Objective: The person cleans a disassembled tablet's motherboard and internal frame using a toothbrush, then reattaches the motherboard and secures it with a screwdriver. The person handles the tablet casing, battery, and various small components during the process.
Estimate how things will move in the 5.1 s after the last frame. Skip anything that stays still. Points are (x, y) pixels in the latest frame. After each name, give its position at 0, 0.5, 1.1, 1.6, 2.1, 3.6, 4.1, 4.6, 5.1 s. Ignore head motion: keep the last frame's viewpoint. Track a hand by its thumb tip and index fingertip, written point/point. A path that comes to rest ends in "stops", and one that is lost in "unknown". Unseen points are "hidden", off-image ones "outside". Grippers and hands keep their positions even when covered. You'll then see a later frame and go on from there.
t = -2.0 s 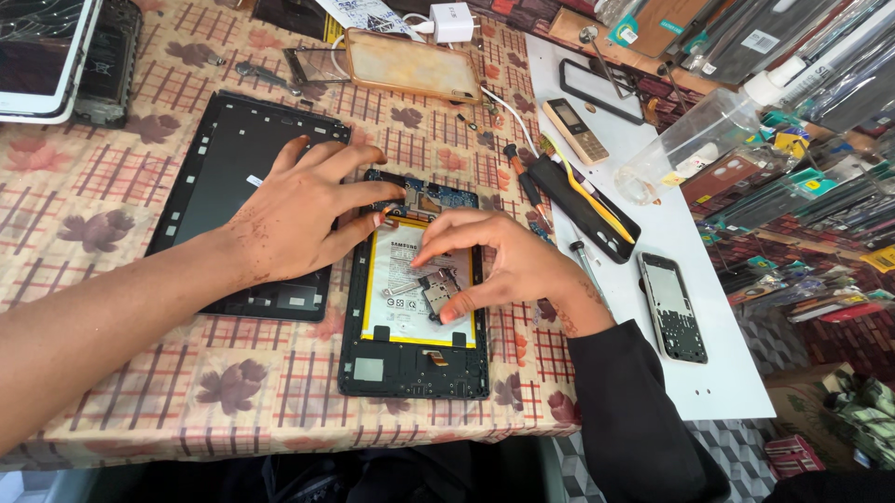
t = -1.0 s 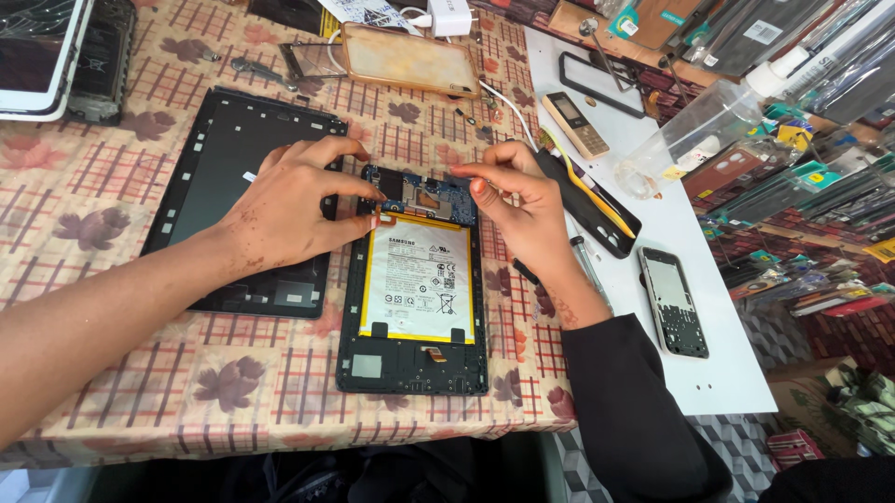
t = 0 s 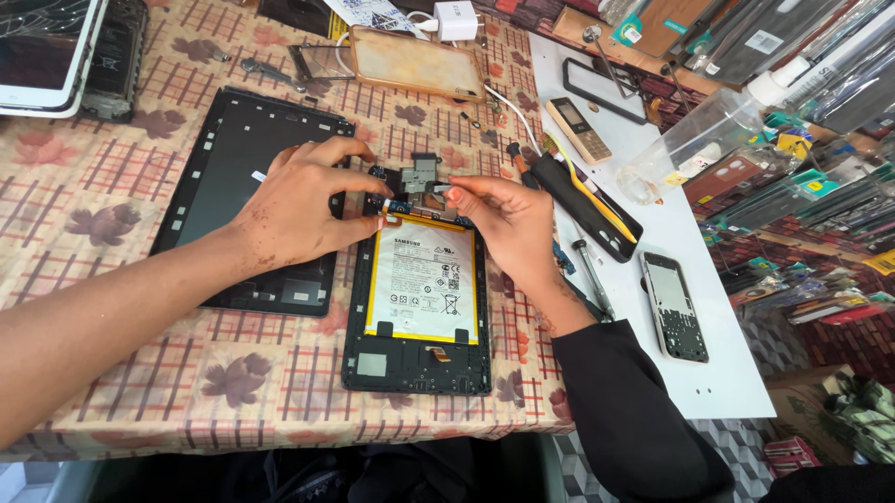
small metal shield plate: (422, 175) (400, 197) (414, 201) (417, 200) (417, 199) (404, 194) stops
black tablet back cover: (245, 193) (245, 193) (245, 193) (245, 193) (245, 193) (239, 198) (253, 232) (260, 244) (258, 241)
silver precision screwdriver: (593, 277) (593, 277) (593, 277) (593, 277) (593, 277) hidden hidden (531, 341) (519, 290)
left hand: (374, 231)/(382, 199) (381, 227)/(375, 177) (380, 232)/(390, 205) (379, 229)/(390, 200) (379, 235)/(389, 197) (241, 113)/(241, 79) (258, 129)/(251, 108) (339, 184)/(362, 162) (319, 183)/(349, 176)
right hand: (454, 196)/(451, 179) (428, 219)/(427, 203) (456, 214)/(427, 206) (464, 214)/(442, 212) (461, 219)/(441, 217) (555, 222)/(589, 211) (556, 223)/(560, 183) (494, 313)/(509, 274) (495, 256)/(487, 244)

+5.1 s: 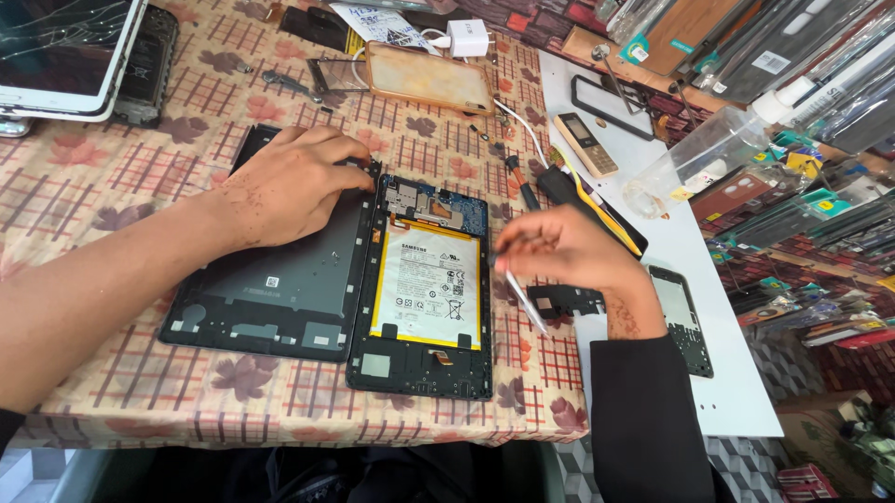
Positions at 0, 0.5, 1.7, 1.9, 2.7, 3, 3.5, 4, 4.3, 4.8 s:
silver precision screwdriver: (524, 299) (504, 174) (429, 204) (428, 205) (517, 174) (509, 186) (499, 191) (497, 191) (496, 191) (486, 191)
left hand: (336, 194)/(364, 189) (330, 187)/(358, 169) (336, 189)/(358, 174) (336, 189)/(358, 174) (352, 203)/(380, 189) (355, 211)/(385, 193) (355, 210)/(381, 195) (358, 210)/(382, 197) stops
right hand: (503, 267)/(496, 255) (522, 179)/(552, 165) (437, 212)/(449, 215) (436, 212)/(450, 217) (539, 168)/(614, 146) (529, 172)/(605, 135) (511, 182)/(577, 139) (505, 183)/(568, 143) (506, 184)/(567, 143) (492, 186)/(542, 148)

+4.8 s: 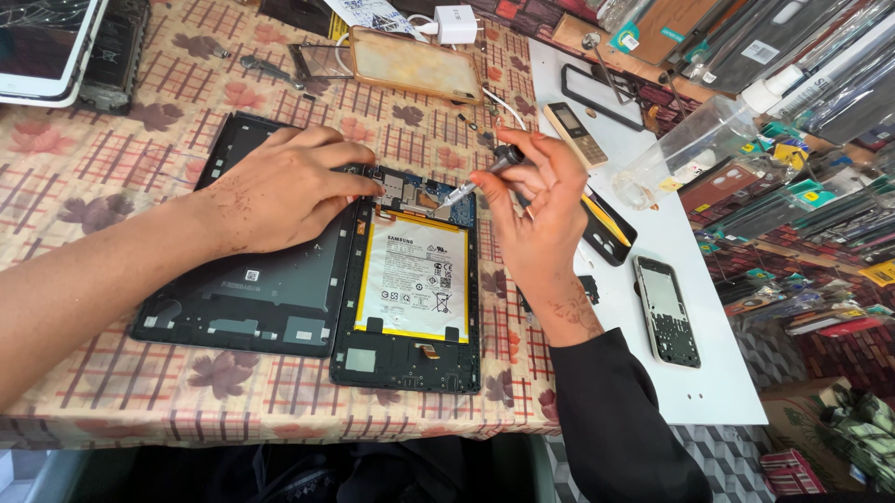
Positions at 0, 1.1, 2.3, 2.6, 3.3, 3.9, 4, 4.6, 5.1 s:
silver precision screwdriver: (477, 179) (464, 171) (441, 182) (455, 172) (459, 176) (467, 177) stops
left hand: (348, 203)/(375, 190) (349, 208)/(374, 196) (352, 208)/(375, 196) (353, 211)/(374, 197) (352, 210)/(373, 197) (352, 209)/(370, 198) (350, 207)/(371, 193) (313, 177)/(343, 166) (303, 185)/(336, 177)
right hand: (483, 174)/(534, 136) (446, 186)/(488, 129) (426, 202)/(473, 153) (436, 195)/(479, 143) (443, 189)/(484, 155) (442, 190)/(497, 148) (439, 191)/(498, 148) (448, 191)/(508, 155) (451, 188)/(505, 150)

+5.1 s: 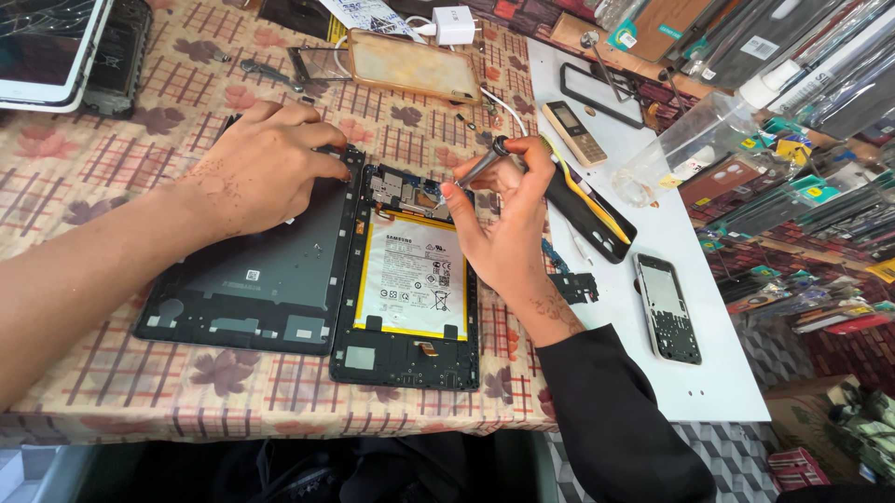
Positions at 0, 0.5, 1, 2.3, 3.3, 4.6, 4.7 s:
silver precision screwdriver: (471, 175) (471, 176) (456, 174) (472, 184) (436, 144) (409, 169) (409, 158)
left hand: (303, 186)/(336, 177) (302, 180)/(331, 178) (299, 183)/(327, 181) (307, 187)/(325, 192) (313, 178)/(337, 153) (315, 185)/(329, 161) (318, 184)/(334, 161)
right hand: (450, 186)/(502, 147) (454, 185)/(503, 148) (444, 185)/(486, 149) (458, 192)/(510, 163) (428, 144)/(483, 107) (392, 171)/(446, 140) (395, 167)/(449, 137)

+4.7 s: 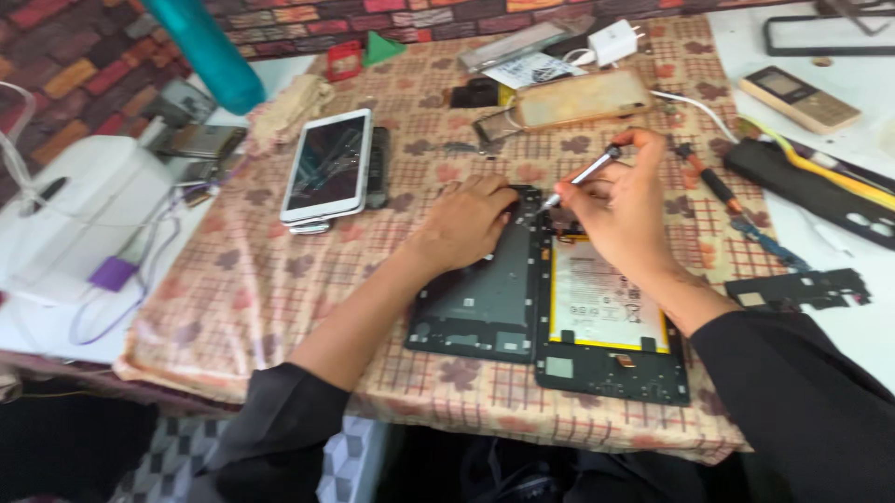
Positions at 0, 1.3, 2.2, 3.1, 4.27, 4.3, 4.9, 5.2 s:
silver precision screwdriver: (578, 179) (579, 188) (588, 177) (693, 121) (696, 129) (697, 127) (704, 128) (712, 133)
left hand: (505, 218)/(516, 197) (508, 219)/(516, 200) (509, 215)/(520, 199) (546, 256)/(564, 219) stops
right hand: (567, 189)/(613, 150) (566, 187)/(613, 142) (577, 180)/(631, 138) (681, 121)/(749, 78) (691, 124)/(753, 89) (691, 123)/(753, 90) (699, 124)/(761, 84) (708, 137)/(759, 79)

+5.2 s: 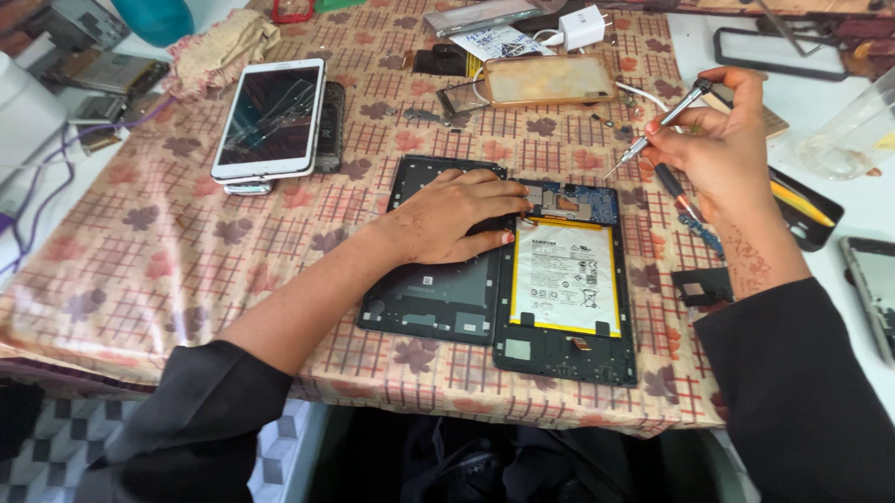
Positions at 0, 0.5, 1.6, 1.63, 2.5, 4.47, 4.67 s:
right hand: (657, 130)/(704, 80) (651, 140)/(694, 85) (652, 141)/(690, 87) (652, 141)/(690, 87) (648, 138)/(687, 88) (651, 143)/(691, 97) (651, 143)/(692, 95)

